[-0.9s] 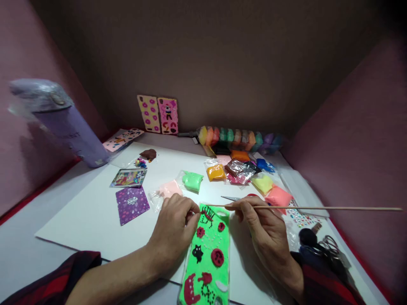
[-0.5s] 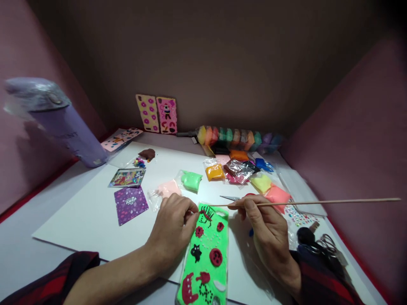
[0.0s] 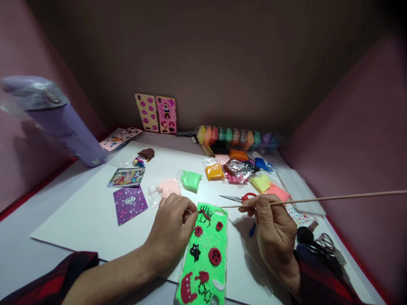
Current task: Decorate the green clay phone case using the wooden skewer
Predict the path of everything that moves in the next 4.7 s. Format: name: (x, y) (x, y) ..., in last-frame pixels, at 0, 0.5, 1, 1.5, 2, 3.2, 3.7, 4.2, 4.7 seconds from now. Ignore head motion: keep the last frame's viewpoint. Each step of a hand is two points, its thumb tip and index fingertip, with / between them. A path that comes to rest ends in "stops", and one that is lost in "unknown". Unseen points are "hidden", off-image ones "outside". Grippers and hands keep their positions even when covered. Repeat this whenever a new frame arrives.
long wooden skewer: (316, 200) (317, 201) (319, 195) (320, 197) (319, 196) (319, 195) (319, 197) (320, 191) (320, 191)
right hand: (261, 201)/(249, 206) (267, 201)/(252, 207) (267, 201)/(254, 211) (271, 200)/(257, 209) (271, 199)/(257, 209) (267, 198)/(254, 210) (269, 200)/(256, 210) stops

